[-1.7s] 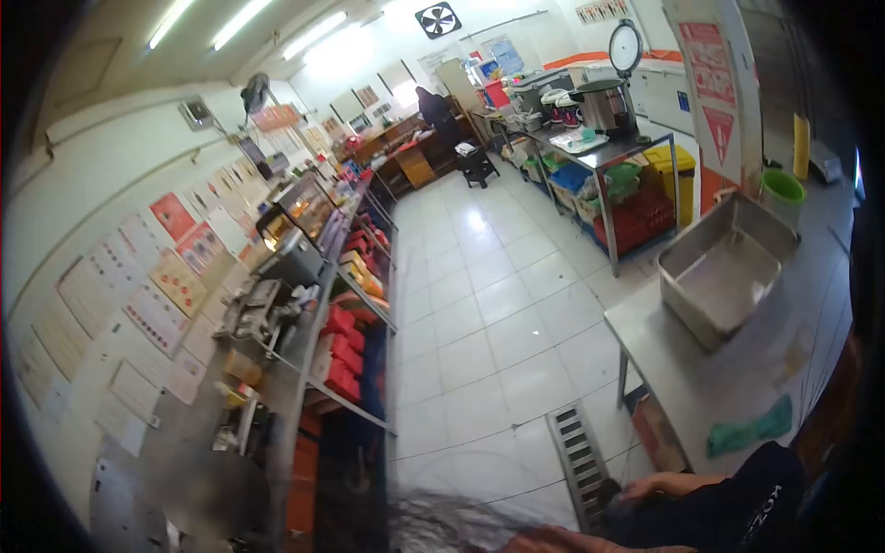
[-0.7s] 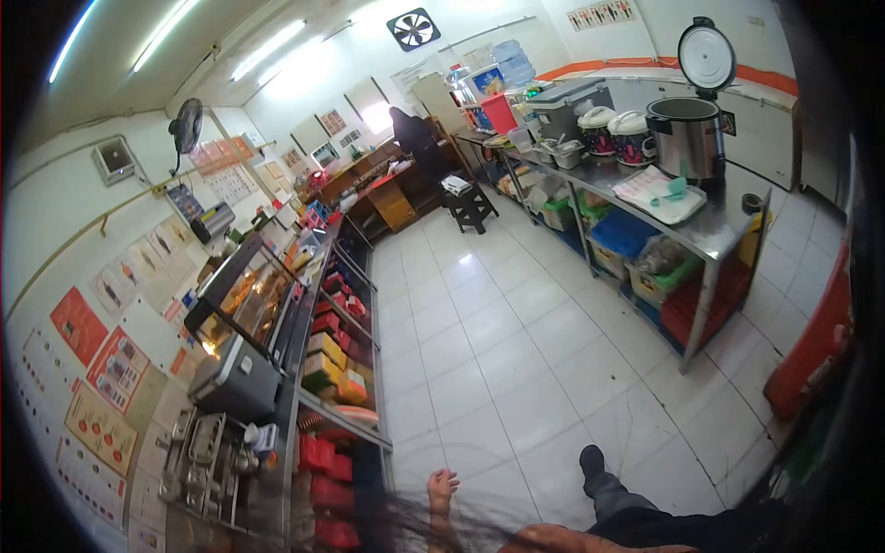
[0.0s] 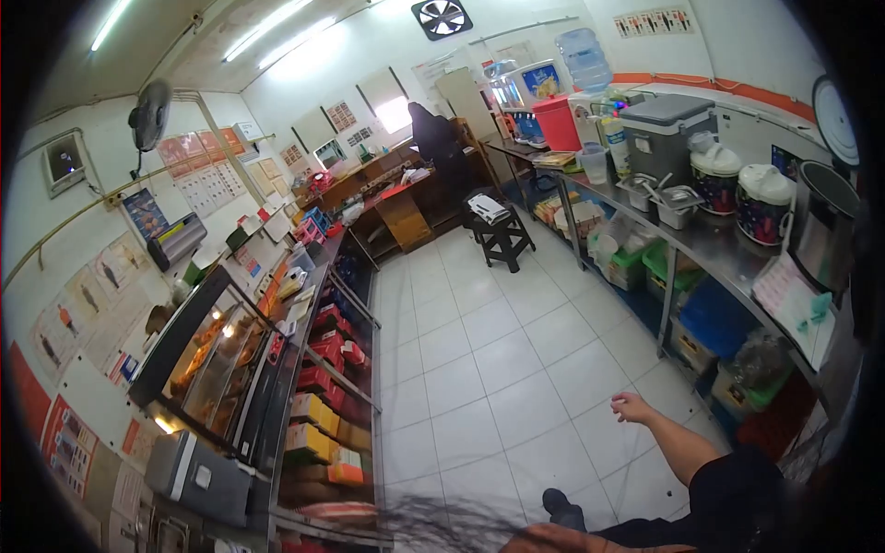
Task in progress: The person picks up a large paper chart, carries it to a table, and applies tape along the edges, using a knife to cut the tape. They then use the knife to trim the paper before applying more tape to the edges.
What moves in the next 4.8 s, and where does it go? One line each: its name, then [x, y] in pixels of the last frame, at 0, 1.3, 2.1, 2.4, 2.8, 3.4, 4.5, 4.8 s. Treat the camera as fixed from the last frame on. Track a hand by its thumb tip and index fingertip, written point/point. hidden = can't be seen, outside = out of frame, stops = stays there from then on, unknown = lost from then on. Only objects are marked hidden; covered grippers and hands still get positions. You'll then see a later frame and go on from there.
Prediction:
large paper chart with orange stripe: [487, 209] [487, 209] [484, 205] [482, 203] [466, 184] [473, 172] [437, 204] [425, 211]
left hand: [496, 537]/[499, 540] [467, 298]/[470, 304] [481, 234]/[485, 242] [488, 221]/[492, 228] [489, 218]/[493, 224] [486, 217]/[487, 221] [459, 174]/[450, 171] [455, 193]/[447, 199]
right hand: [613, 412]/[613, 407] [533, 250]/[537, 254] [491, 220]/[490, 223] [490, 217]/[488, 220] [476, 177]/[474, 178] [462, 142]/[460, 142] [417, 157]/[414, 156] [401, 172]/[398, 170]

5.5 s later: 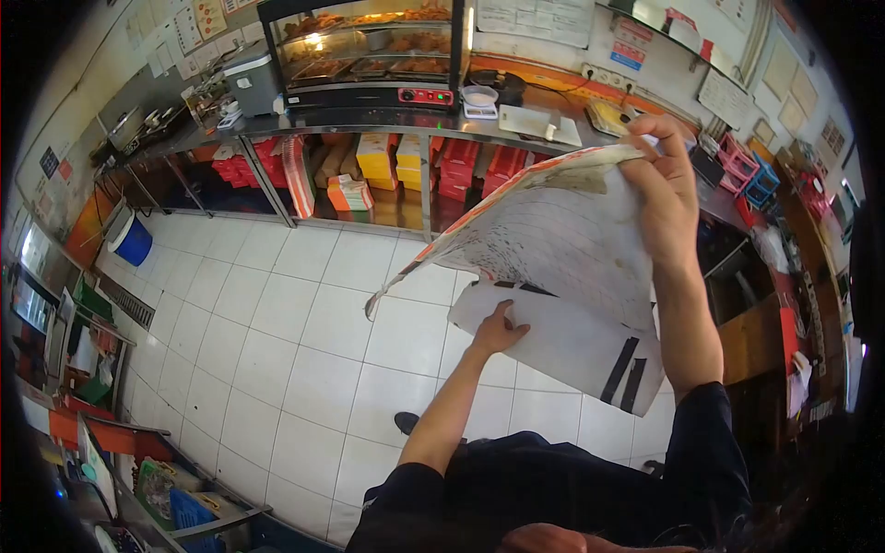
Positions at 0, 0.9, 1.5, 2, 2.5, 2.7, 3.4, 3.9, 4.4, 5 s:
large paper chart with orange stripe: [546, 256] [308, 156] [169, 169] [180, 182] [146, 212] [140, 210] [97, 184] stops
left hand: [529, 333]/[510, 307] [328, 255]/[328, 243] [204, 238]/[198, 245] [203, 251]/[196, 258] [136, 242]/[130, 250] [124, 245]/[118, 252] [98, 218]/[93, 226] [98, 222]/[93, 228] [97, 227]/[94, 231] [90, 240]/[87, 237]
right hand: [626, 162]/[630, 123] [304, 33]/[305, 23] [157, 82]/[157, 77] [172, 93]/[169, 91] [173, 128]/[167, 126] [154, 146]/[151, 142] [117, 136]/[121, 134] [117, 135]/[122, 133] stops

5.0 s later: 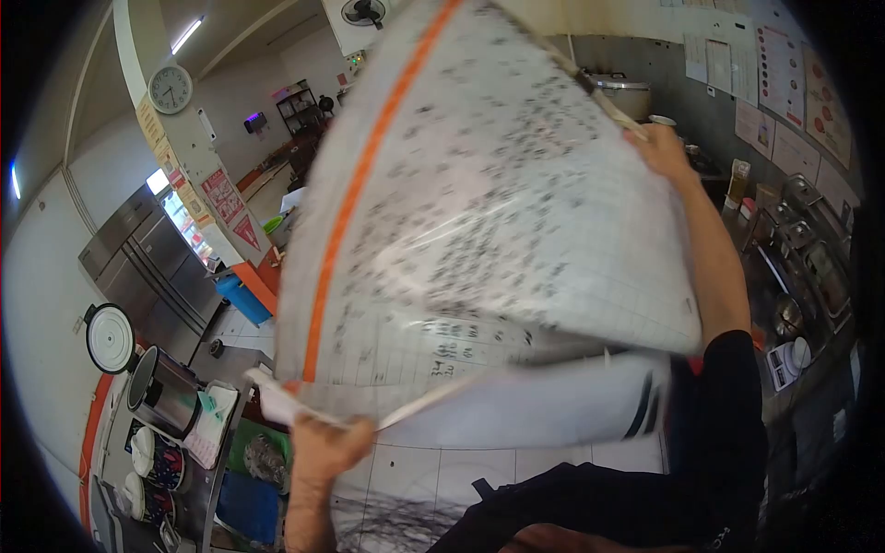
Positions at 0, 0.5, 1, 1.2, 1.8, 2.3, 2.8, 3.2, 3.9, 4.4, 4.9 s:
large paper chart with orange stripe: [477, 242] [499, 242] [506, 261] [491, 265] [488, 245] [433, 279] [297, 442] [275, 488] [263, 428] [202, 420] [201, 392]
left hand: [346, 426]/[334, 427] [295, 380]/[291, 365] [294, 362]/[291, 347] [296, 363]/[289, 343] [300, 330]/[287, 332] [302, 314]/[308, 316] [275, 446]/[275, 441] [265, 493]/[262, 491] [245, 474]/[248, 477] [182, 449]/[183, 453] [173, 382]/[172, 388]
right hand: [633, 133]/[643, 138] [672, 118]/[680, 122] [711, 154]/[713, 156] [724, 176]/[731, 177] [740, 185]/[739, 192] [630, 294]/[629, 291] [471, 447]/[476, 449] [425, 428]/[429, 429] [317, 356]/[318, 358] [222, 339]/[218, 336] [209, 354]/[208, 352]

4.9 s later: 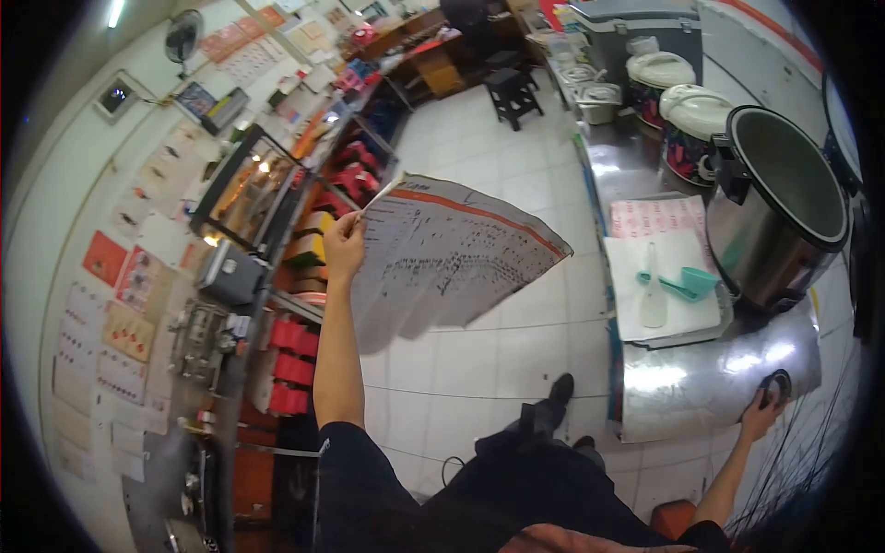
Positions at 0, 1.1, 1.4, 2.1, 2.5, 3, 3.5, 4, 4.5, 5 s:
large paper chart with orange stripe: [442, 263] [315, 368] [286, 294] [288, 181] [295, 294] [282, 490] outside outside outside outside
dark green tape roll: [776, 388] [536, 288] [486, 217] [419, 216] [406, 291] [394, 343] [385, 401] [352, 451] [336, 444] outside
left hand: [362, 219]/[363, 214] [232, 405]/[233, 404] [202, 335]/[204, 341] [211, 170]/[186, 189] [229, 323]/[200, 344] unknown
right hand: [764, 392]/[775, 393] [518, 253]/[533, 264] [470, 215]/[489, 222] [428, 224]/[407, 218] [411, 289]/[395, 294] [389, 343]/[398, 341] [378, 406]/[387, 401] [349, 452]/[359, 450] [336, 442]/[342, 442] outside

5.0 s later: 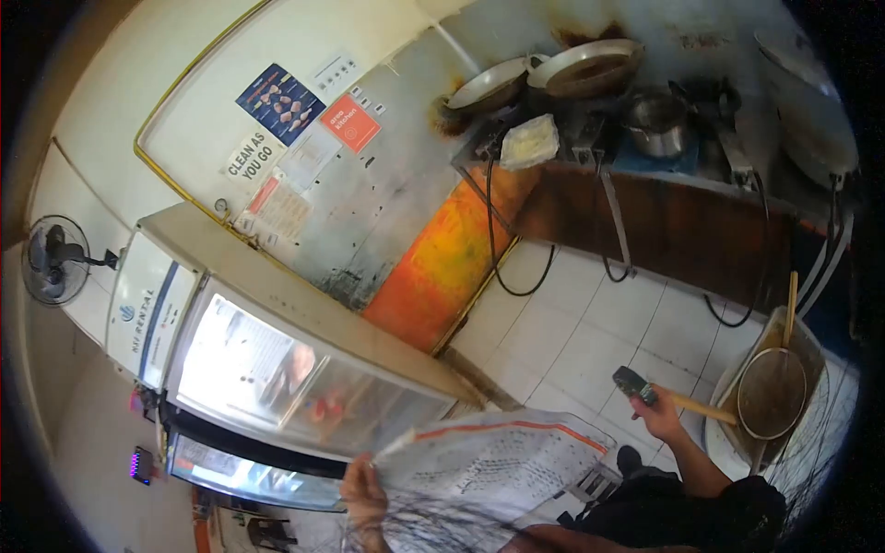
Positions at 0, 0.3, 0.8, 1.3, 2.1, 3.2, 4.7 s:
large paper chart with orange stripe: [484, 470] [510, 409] [440, 323] [442, 257] [407, 207] [379, 206] [395, 297]
dark green tape roll: [635, 386] [534, 336] [429, 288] [420, 245] [419, 184] [375, 170] [368, 278]
left hand: [366, 468]/[366, 459] [396, 426]/[397, 421] [405, 325]/[408, 320] [404, 269]/[406, 269] [353, 228]/[358, 231] [321, 267]/[327, 268] [439, 326]/[431, 334]
right hand: [637, 403]/[637, 397] [546, 345]/[543, 345] [440, 297]/[439, 297] [430, 244]/[429, 245] [425, 190]/[423, 185] [386, 168]/[381, 163] [371, 272]/[368, 269]

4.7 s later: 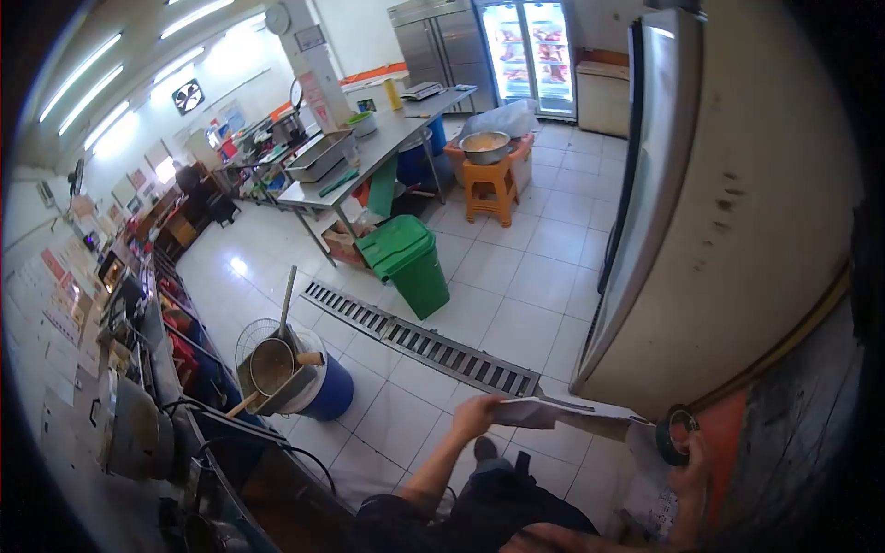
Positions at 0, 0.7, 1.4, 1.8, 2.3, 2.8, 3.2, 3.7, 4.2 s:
large paper chart with orange stripe: [588, 429] [460, 296] [472, 173] [454, 131] [424, 93] [404, 90] [401, 103] [404, 121] [412, 130]
dark green tape roll: [676, 435] [537, 273] [517, 151] [495, 101] [441, 52] [436, 68] [425, 86] [439, 115] [464, 124]
left hand: [492, 410]/[504, 399] [373, 282]/[373, 283] [393, 170]/[395, 172] [399, 124]/[400, 126] [367, 74]/[367, 75] [385, 111]/[385, 110] [391, 132]/[392, 132] [403, 144]/[401, 143] [402, 153]/[401, 156]
right hand: [683, 451]/[687, 450] [546, 284]/[547, 282] [526, 156]/[524, 152] [502, 103]/[500, 100] [447, 54]/[445, 51] [434, 70]/[436, 69] [428, 88]/[428, 84] [443, 115]/[441, 114] [460, 126]/[462, 126]

